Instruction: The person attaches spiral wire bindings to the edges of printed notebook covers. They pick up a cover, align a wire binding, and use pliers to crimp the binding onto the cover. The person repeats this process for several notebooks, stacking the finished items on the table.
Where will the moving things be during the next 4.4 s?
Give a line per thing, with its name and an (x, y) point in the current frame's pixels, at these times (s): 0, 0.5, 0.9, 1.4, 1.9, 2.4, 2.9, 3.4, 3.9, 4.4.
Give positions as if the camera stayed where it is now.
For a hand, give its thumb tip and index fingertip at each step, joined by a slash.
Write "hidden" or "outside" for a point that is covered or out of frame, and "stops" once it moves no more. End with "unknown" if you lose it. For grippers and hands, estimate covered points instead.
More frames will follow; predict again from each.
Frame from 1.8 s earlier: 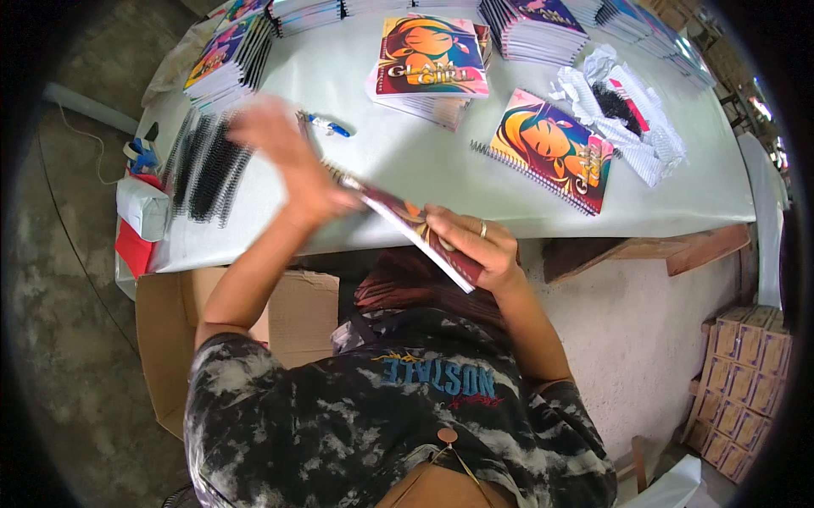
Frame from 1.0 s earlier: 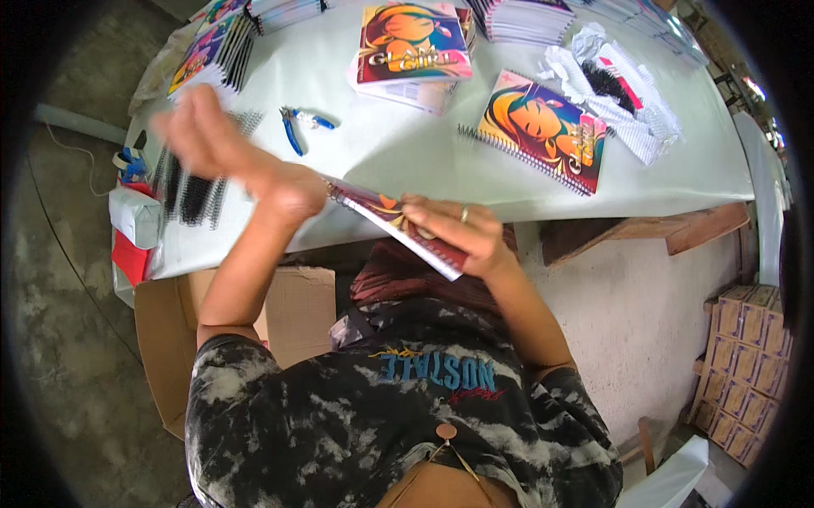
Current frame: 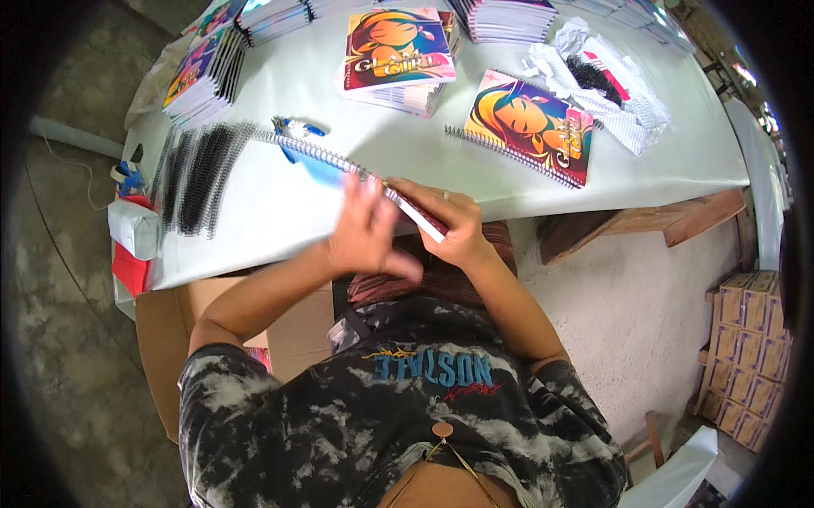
Glam Girl notebook: (350, 180) (394, 232) (340, 174) (469, 225) (506, 189) (535, 130) (534, 120) stops
black spiral coil: (318, 152) (381, 224) (347, 158) (458, 124) (511, 135) (547, 95) (548, 87) stops
Glam Girl notebook: (398, 50) (398, 50) (398, 50) (398, 50) (398, 50) (398, 50) (398, 50) (398, 108) (394, 168) (387, 158)
left hand: (408, 278)/(394, 202) (416, 259)/(388, 186) (434, 284)/(409, 203) (423, 117)/(435, 113) (476, 124)/(480, 113) (503, 103)/(478, 75) (488, 109)/(480, 88) (374, 182)/(390, 159) (322, 175)/(294, 129) (336, 180)/(332, 156)
right hand: (402, 217)/(395, 182) (393, 223)/(385, 187) (400, 215)/(396, 176) (485, 146)/(477, 139) (520, 151)/(534, 141) (578, 162)/(592, 154) (574, 151)/(586, 149) (429, 193)/(421, 150) (455, 182)/(452, 168) (428, 164)/(429, 143)

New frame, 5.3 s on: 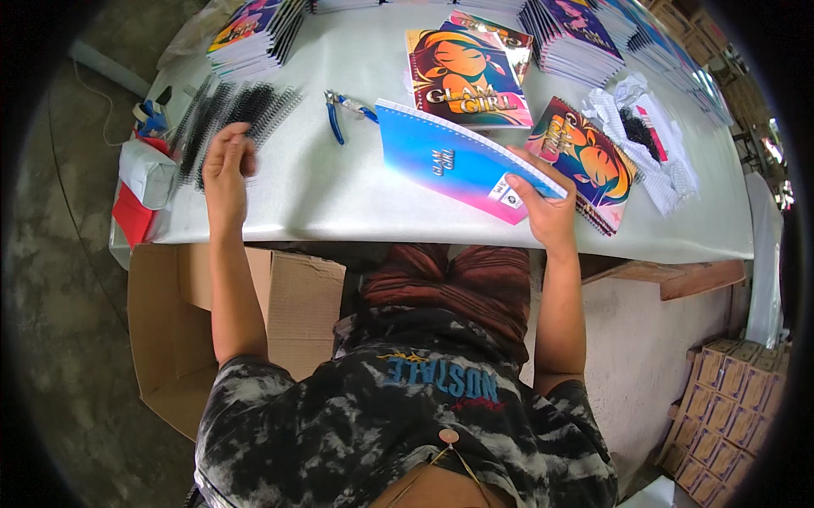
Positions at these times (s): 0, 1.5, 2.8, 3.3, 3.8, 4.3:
Glam Girl notebook: (460, 163) (464, 181) (452, 203) (452, 199) (450, 216) (438, 221)
black spiral coil: (252, 137) (393, 124) (367, 136) (378, 135) (357, 142) (342, 123)
left hand: (238, 137)/(244, 125) (377, 133)/(392, 103) (379, 160)/(367, 123) (390, 151)/(385, 85) (387, 244)/(358, 154) (408, 254)/(373, 169)
right hand: (507, 179)/(509, 150) (510, 196)/(504, 171) (506, 225)/(498, 201) (491, 224)/(492, 198) (472, 237)/(477, 213) (459, 239)/(462, 213)

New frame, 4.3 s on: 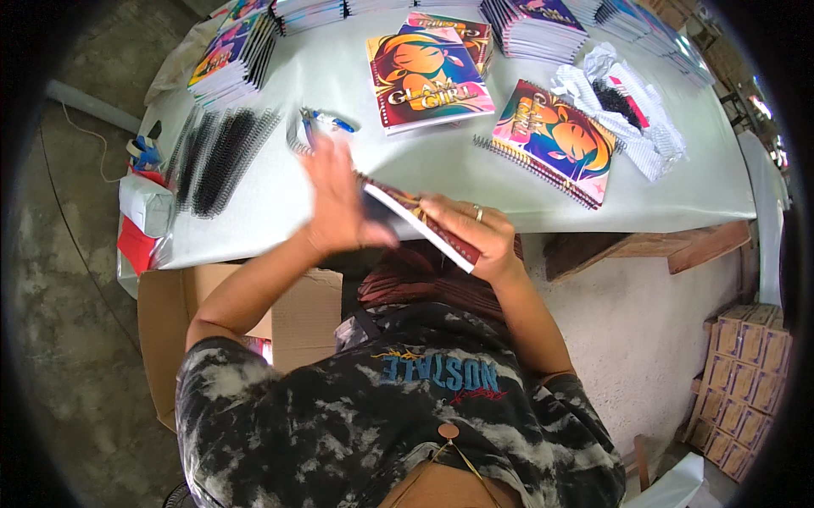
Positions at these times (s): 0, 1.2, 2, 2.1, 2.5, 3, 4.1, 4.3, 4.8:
Glam Girl notebook: (410, 216) (390, 179) (465, 142) (431, 220) (460, 206) (590, 104) (559, 136) stops
black spiral coil: (305, 137) (369, 154) (505, 169) (410, 170) (496, 168) (570, 147) (539, 164) stops
Glam Girl notebook: (429, 77) (429, 77) (429, 77) (429, 77) (429, 77) (429, 77) (423, 103) (415, 162) (418, 168)
left hand: (387, 253)/(337, 175) (429, 287)/(428, 205) (447, 268)/(435, 172) (413, 183)/(426, 152) (464, 167)/(469, 153) (529, 108)/(515, 94) (409, 167)/(424, 153) (376, 188)/(368, 142) (330, 183)/(325, 162)
right hand: (432, 231)/(428, 204) (436, 221)/(432, 186) (411, 281)/(428, 177) (450, 223)/(456, 151) (470, 182)/(487, 171) (630, 170)/(644, 173) (454, 199)/(481, 140) (449, 197)/(451, 176) (466, 184)/(467, 165)

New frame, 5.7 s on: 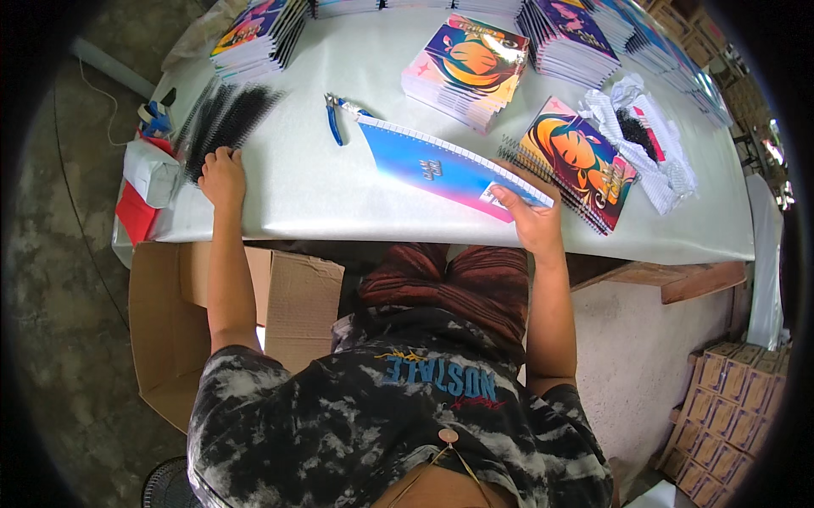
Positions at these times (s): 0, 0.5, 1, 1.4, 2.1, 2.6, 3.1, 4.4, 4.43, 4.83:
Glam Girl notebook: (445, 169) (458, 168) (458, 167) (459, 166) (491, 168) (488, 177) (490, 181) (477, 203) stops
black spiral coil: hidden hidden (241, 126) (257, 109) (407, 113) (370, 110) (404, 113) (356, 123) (365, 116) (352, 125)
left hand: (239, 151)/(228, 151) (247, 150)/(234, 151) (225, 142)/(215, 143) (225, 116)/(234, 105) (401, 116)/(395, 136) (403, 125)/(412, 106) (412, 113)/(427, 87) (398, 223)/(350, 120) (389, 203)/(328, 97) (415, 256)/(384, 163)
right hand: (495, 190)/(491, 164) (505, 192)/(503, 167) (504, 191)/(503, 167) (506, 187)/(507, 162) (534, 197)/(537, 175) (531, 200)/(530, 177) (519, 210)/(518, 182) (480, 234)/(484, 208) stops

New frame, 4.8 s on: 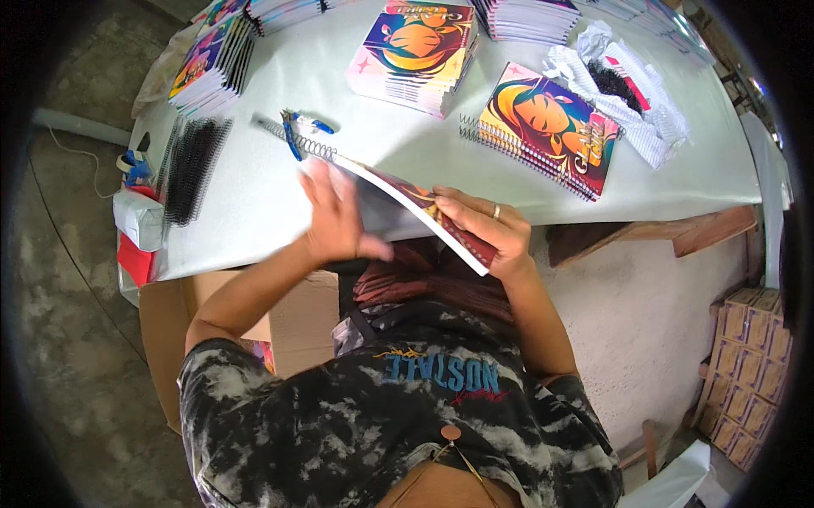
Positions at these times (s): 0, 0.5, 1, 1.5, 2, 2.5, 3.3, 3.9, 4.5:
Glam Girl notebook: (410, 207) (400, 225) (404, 221) (401, 228) (384, 201) (360, 165) (443, 145) (460, 210) (477, 227)
black spiral coil: (299, 141) (278, 158) (285, 156) (279, 167) (333, 186) (348, 148) (449, 193) (488, 171) (499, 186)
left hand: (390, 258)/(335, 174) (314, 213)/(244, 132) (393, 269)/(352, 209) (404, 267)/(363, 188) (407, 278)/(345, 188) (425, 294)/(419, 212) (437, 266)/(430, 174) (443, 165)/(460, 147) (462, 167)/(479, 151)
right hand: (443, 225)/(442, 201) (427, 238)/(423, 215) (428, 221)/(425, 197) (413, 230)/(406, 203) (408, 229)/(402, 204) (422, 211)/(414, 175) (387, 278)/(458, 160) (475, 191)/(496, 175) (490, 200)/(502, 187)

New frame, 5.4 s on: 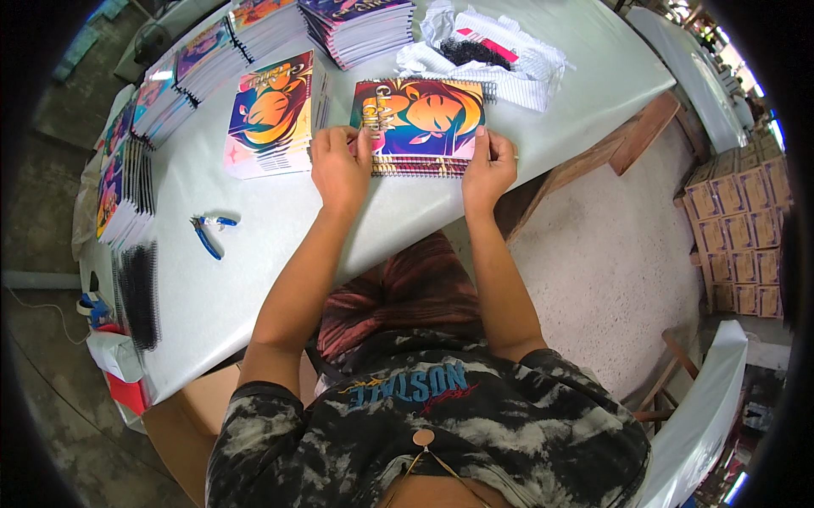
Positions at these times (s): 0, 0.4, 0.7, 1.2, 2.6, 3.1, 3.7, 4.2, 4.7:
Glam Girl notebook: (271, 107) (262, 126) (272, 225) (302, 226) (307, 224) (309, 230) (308, 255) (295, 275) (303, 281)
black spiral coil: hidden hidden hidden hidden (197, 303) (161, 228) (201, 236) (174, 277) (215, 275)
left hand: (367, 135)/(353, 128) (259, 181)/(261, 153) (214, 296)/(202, 280) (253, 277)/(247, 255) (190, 226)/(207, 233) (219, 251)/(212, 230) (309, 311)/(258, 271) (280, 297)/(200, 249) (301, 325)/(242, 285)
right hand: (483, 133)/(485, 135) (445, 160)/(480, 136) (332, 216)/(331, 154) (330, 226)/(321, 209) (349, 217)/(334, 197) (350, 227)/(329, 209) (345, 255)/(326, 236) (329, 282)/(309, 265) (328, 287)/(309, 268)

